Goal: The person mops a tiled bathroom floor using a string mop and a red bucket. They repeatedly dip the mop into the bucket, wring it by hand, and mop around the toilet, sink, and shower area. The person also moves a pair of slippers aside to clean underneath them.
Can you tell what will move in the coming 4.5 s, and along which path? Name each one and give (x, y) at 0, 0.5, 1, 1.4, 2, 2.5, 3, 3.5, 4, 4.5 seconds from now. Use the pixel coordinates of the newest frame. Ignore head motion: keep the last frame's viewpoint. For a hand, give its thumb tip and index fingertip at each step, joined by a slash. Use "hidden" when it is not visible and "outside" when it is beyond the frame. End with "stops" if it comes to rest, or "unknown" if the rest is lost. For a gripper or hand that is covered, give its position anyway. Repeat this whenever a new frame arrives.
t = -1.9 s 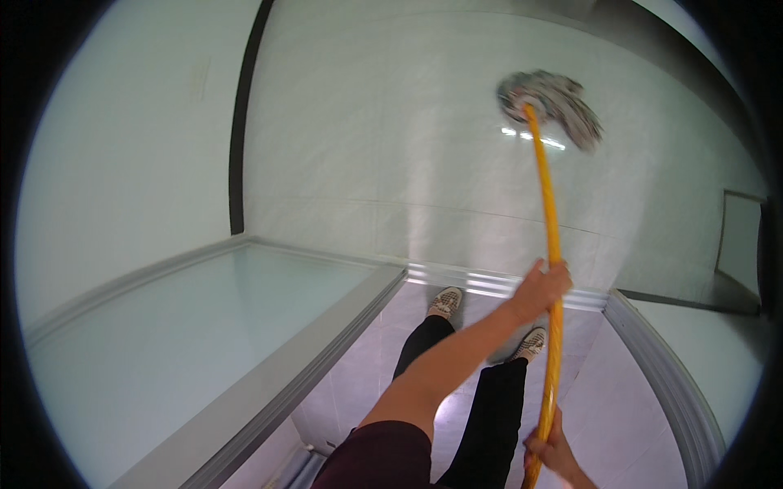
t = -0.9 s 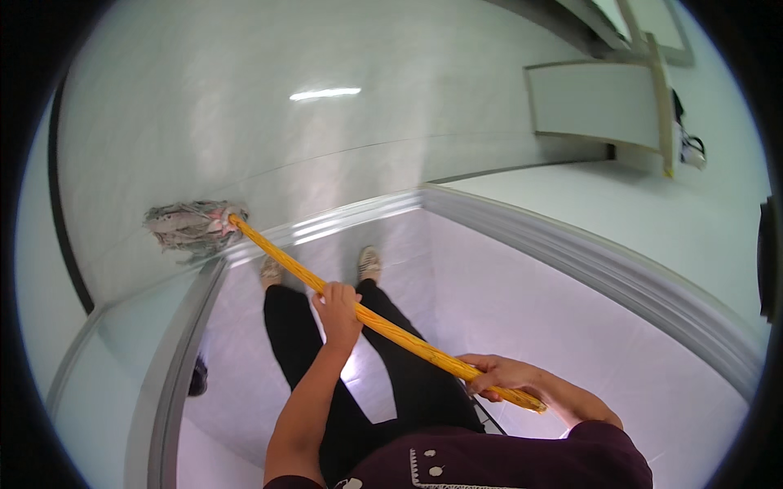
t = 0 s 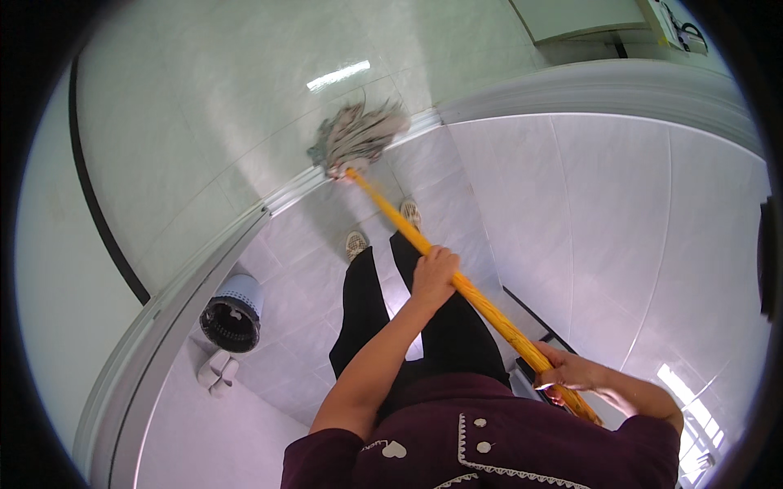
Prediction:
string mop with yellow handle: (414, 237) (364, 276) (506, 267) (486, 290) (316, 330) (358, 332) (502, 325) (493, 362) (379, 366) (306, 421)
left hand: (466, 278)/(453, 267) (406, 293)/(395, 290) (514, 290)/(519, 285) (506, 310)/(504, 305) (360, 319)/(350, 324) (376, 323)/(369, 325) (497, 341)/(500, 338) (498, 380)/(501, 377) (417, 361)/(410, 363) (329, 400)/(324, 406)
right hand: (538, 386)/(522, 348) (485, 384)/(469, 362) (554, 394)/(548, 365) (551, 408)/(550, 381) (439, 418)/(431, 381) (458, 410)/(447, 384) (523, 428)/(520, 408) (523, 451)/(525, 431) (490, 436)/(480, 407) (373, 449)/(359, 428)

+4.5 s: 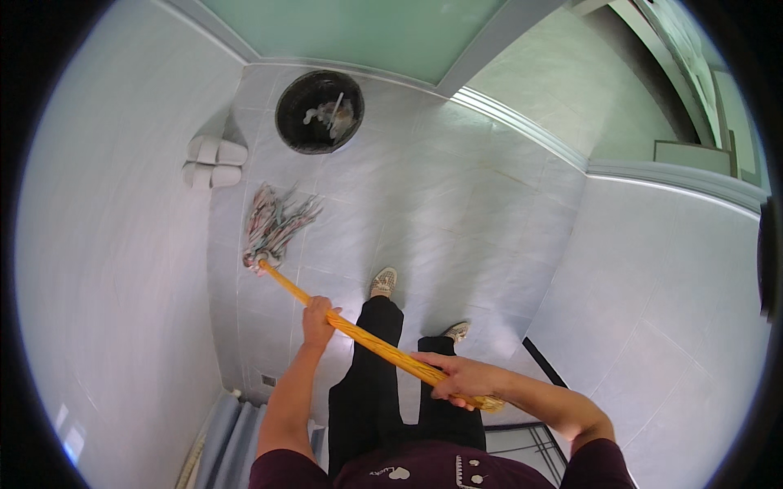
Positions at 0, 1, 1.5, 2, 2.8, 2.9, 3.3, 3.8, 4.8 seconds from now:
string mop with yellow handle: (306, 300) (341, 193) (459, 257) (446, 217) (279, 104) (302, 121) (449, 243) (364, 210) (435, 273)
blue wastebasket with black liner: (319, 112) (319, 112) (432, 103) (475, 121) stops
left hand: (340, 308)/(329, 310) (367, 228)/(363, 221) (478, 298)/(482, 292) (471, 265)/(471, 260) (305, 145)/(307, 132) (329, 162)/(334, 150) (480, 282)/(480, 282) (398, 245)/(396, 243) (441, 306)/(441, 306)
right hand: (438, 396)/(415, 357) (441, 355)/(436, 314) (527, 433)/(534, 399) (522, 425)/(531, 374) (358, 228)/(359, 184) (397, 268)/(395, 222) (551, 422)/(553, 382) (463, 392)/(463, 342) (481, 434)/(487, 404)

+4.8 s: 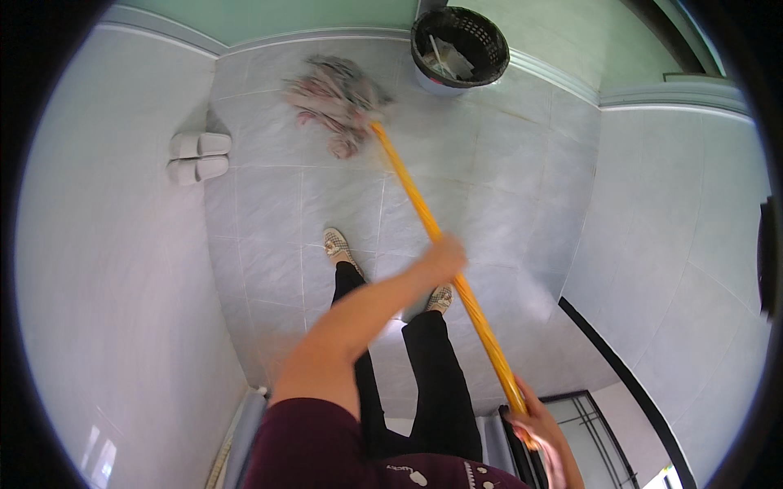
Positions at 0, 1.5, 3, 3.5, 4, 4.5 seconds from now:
string mop with yellow handle: (432, 227) (190, 234) (189, 161) (189, 151) (193, 202) (238, 146)
pair of white slippers: (198, 158) (198, 158) (196, 100) (199, 87) stops
left hand: (449, 267)/(448, 267) (232, 240)/(233, 225) (195, 112)/(204, 108) (203, 101)/(213, 94) (238, 235)/(239, 207) (289, 121)/(270, 101)
right hand: (507, 419)/(513, 380) (271, 178)/(246, 183) (219, 107)/(215, 119) (208, 105)/(207, 115) (212, 108)/(204, 121) outside

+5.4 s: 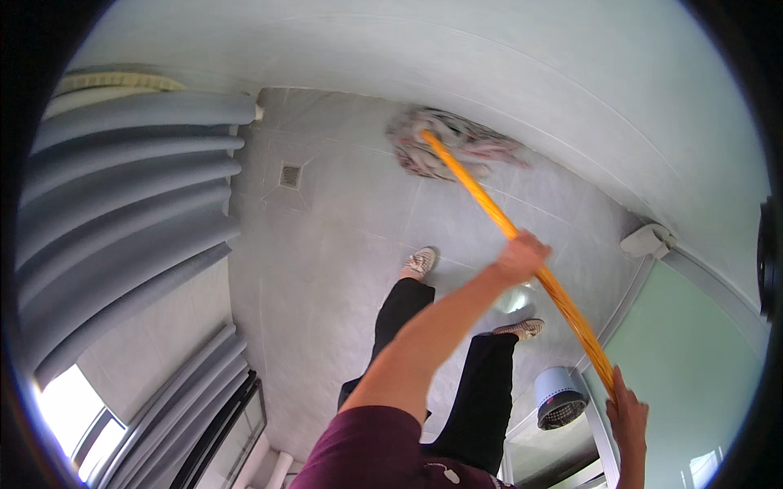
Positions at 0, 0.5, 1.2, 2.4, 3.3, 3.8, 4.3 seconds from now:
string mop with yellow handle: (504, 224) (332, 232) (513, 401) (244, 311) (334, 392) (415, 450) (404, 459)
left hand: (533, 265)/(539, 256) (330, 226)/(328, 206) (500, 421)/(501, 421) (289, 305)/(281, 299) (351, 383)/(353, 381) (396, 458)/(396, 457) (390, 473)/(393, 472)
right hand: (611, 404)/(616, 369) (409, 346)/(398, 302) outside (319, 378)/(287, 350) (403, 488)/(397, 475) outside outside

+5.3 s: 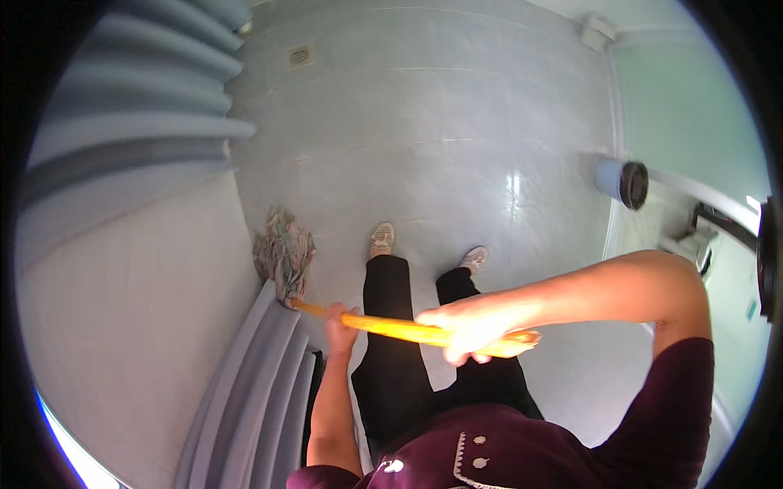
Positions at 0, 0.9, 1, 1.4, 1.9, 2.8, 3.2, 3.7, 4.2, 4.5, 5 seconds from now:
string mop with yellow handle: (330, 314) (574, 250) (580, 280) (561, 343) (510, 258) (465, 288) (552, 331) (526, 368) (512, 340) (454, 275) (435, 294)
left hand: (357, 308)/(349, 314) (541, 276)/(547, 272) (549, 303)/(557, 300) (534, 369)/(540, 368) (477, 292)/(488, 286) (421, 258)/(426, 253) (515, 324)/(523, 325) (494, 373)/(498, 374) (484, 370)/(491, 365) (435, 304)/(432, 297) (381, 265)/(383, 259)
right hand: (458, 358)/(434, 339) (572, 403)/(563, 377) (569, 418)/(561, 393) (556, 462)/(546, 440) (546, 429)/(536, 385) (497, 414)/(489, 371) (503, 441)/(506, 414) (478, 476)/(479, 450) outside/(500, 457) (522, 443)/(503, 398) (500, 418)/(483, 374)

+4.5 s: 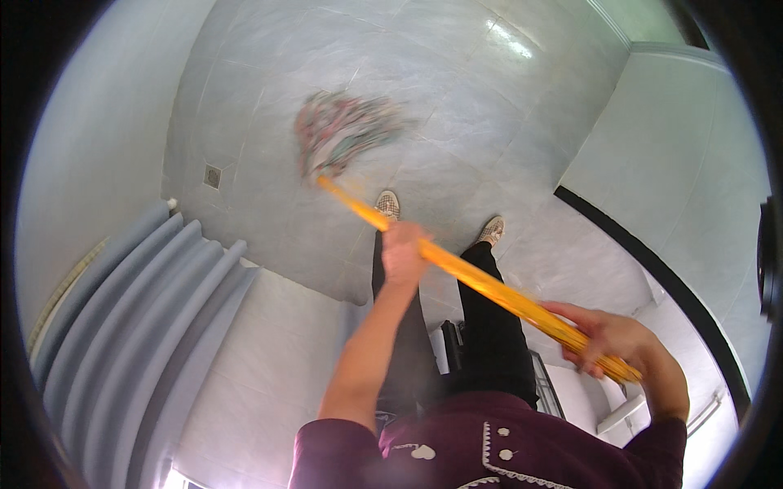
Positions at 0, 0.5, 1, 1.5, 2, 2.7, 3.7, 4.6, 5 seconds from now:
string mop with yellow handle: (379, 222) (366, 260) (578, 241) (555, 304) (540, 279) (423, 268) (441, 309) (399, 234) (452, 265)
left hand: (432, 240)/(421, 238) (360, 250)/(353, 247) (536, 273)/(549, 268) (494, 315)/(499, 317) (476, 230)/(489, 239) (385, 236)/(382, 237) (419, 294)/(418, 300) (369, 226)/(368, 229) (434, 258)/(435, 259)
right hand: (582, 376)/(542, 312) (497, 366)/(459, 312) (585, 435)/(583, 391) (531, 483)/(528, 434) (438, 444)/(447, 373) (419, 438)/(378, 366) (379, 335)/(379, 329) (257, 264)/(262, 249) (368, 253)/(368, 249)

